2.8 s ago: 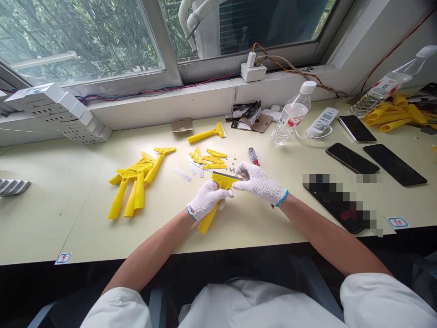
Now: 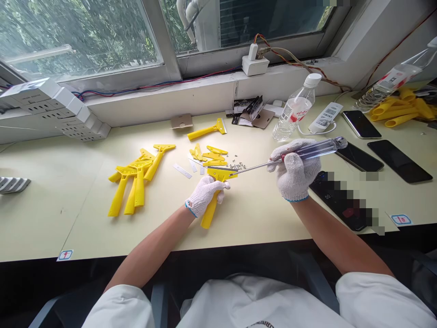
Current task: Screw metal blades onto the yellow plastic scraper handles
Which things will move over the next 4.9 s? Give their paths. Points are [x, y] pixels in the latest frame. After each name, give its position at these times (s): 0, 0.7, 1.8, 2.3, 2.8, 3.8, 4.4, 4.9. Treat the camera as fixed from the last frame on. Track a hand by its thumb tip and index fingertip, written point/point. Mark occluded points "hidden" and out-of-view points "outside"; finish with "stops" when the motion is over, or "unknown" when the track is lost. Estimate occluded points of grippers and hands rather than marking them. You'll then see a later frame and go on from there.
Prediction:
screwdriver with clear and red handle: [285, 159] [288, 160] [277, 171] [276, 163] [276, 162] [271, 161] stops
right hand: [285, 152]/[289, 151] [289, 154]/[292, 154] [272, 172]/[277, 169] [271, 162]/[279, 154] [261, 168]/[314, 138] [291, 164]/[298, 141] [288, 156]/[301, 134] [289, 156]/[296, 138]

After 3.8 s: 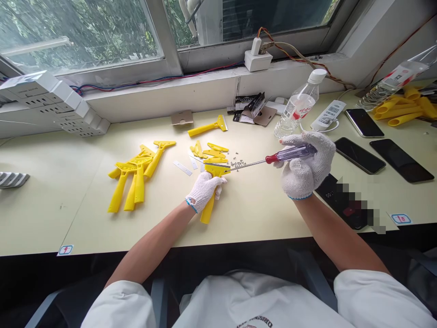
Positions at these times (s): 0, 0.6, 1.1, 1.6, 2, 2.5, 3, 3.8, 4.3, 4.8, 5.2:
screwdriver with clear and red handle: [273, 159] [273, 157] [272, 158] [270, 157] [271, 156] [271, 157] [286, 146] [271, 184] [273, 196] stops
metal scraper blade: [218, 165] [218, 165] [218, 165] [217, 165] [218, 165] [225, 167] [226, 165] [237, 168] [235, 169] [233, 169] [231, 171]
left hand: [229, 182]/[221, 189] [230, 181]/[221, 187] [227, 180]/[221, 186] [226, 180]/[221, 182] [226, 180]/[221, 183] [226, 180]/[222, 184] [226, 179]/[222, 183] [228, 183]/[226, 187] [231, 189]/[230, 190] stops
right hand: [294, 162]/[301, 138] [291, 153]/[305, 131] [292, 153]/[300, 135] [289, 155]/[305, 133] [293, 154]/[297, 132] [291, 149]/[294, 138] [304, 134]/[315, 116] [260, 156]/[264, 153] [246, 176]/[246, 178] [240, 177]/[245, 178] [237, 177]/[244, 178]

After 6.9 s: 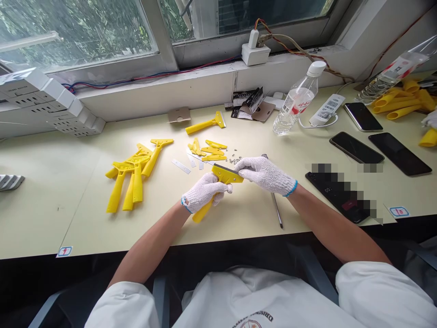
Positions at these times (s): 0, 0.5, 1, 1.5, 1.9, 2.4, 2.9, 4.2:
screwdriver with clear and red handle: [273, 195] [273, 195] [273, 195] [269, 178] [283, 145] [279, 144] [279, 144] [269, 165]
metal scraper blade: [228, 169] [227, 168] [227, 168] [223, 164] [222, 165] [222, 165] [222, 165] [216, 163]
left hand: [230, 189]/[230, 190] [230, 189]/[229, 191] [229, 188]/[228, 189] [229, 183]/[226, 184] [229, 183]/[226, 184] [231, 183]/[226, 184] [231, 182]/[226, 185] [225, 179]/[219, 183]
right hand: [240, 172]/[233, 174] [239, 172]/[232, 174] [248, 159]/[246, 160] [260, 158]/[266, 164] [303, 120]/[300, 126] [302, 121]/[298, 126] [298, 124]/[299, 127] [279, 167]/[290, 150]

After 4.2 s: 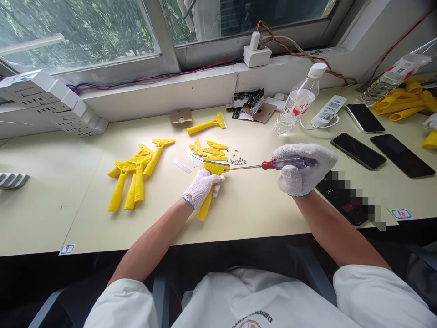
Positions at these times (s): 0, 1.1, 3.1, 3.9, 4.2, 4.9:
screwdriver with clear and red handle: [269, 165] [271, 152] [270, 155] stops
right hand: [279, 168]/[290, 151] [283, 148]/[290, 136] [288, 154]/[296, 131] [291, 161]/[305, 132] [279, 158]/[299, 131] [288, 156]/[298, 134]

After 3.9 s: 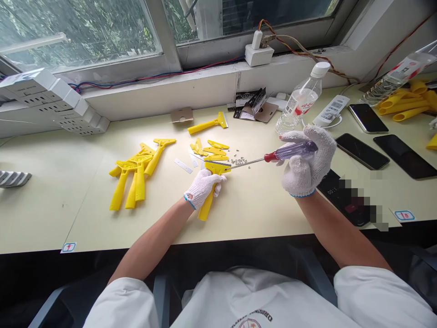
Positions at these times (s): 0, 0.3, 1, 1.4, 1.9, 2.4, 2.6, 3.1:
right hand: [293, 161]/[307, 132] [281, 158]/[301, 131] [290, 156]/[300, 134] [282, 156]/[300, 134] [282, 159]/[300, 127] [288, 159]/[296, 132] [285, 157]/[297, 127] [280, 153]/[291, 132]

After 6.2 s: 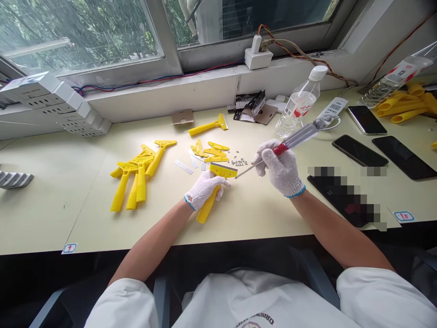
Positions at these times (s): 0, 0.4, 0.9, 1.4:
screwdriver with clear and red handle: [279, 149] [267, 156] [265, 160] [263, 157]
left hand: [228, 182]/[228, 184] [218, 165]/[230, 170] [218, 162]/[231, 171] [233, 178]/[230, 168]
right hand: [262, 148]/[260, 153] [263, 154]/[261, 151] [262, 157]/[266, 153] [230, 180]/[224, 162]

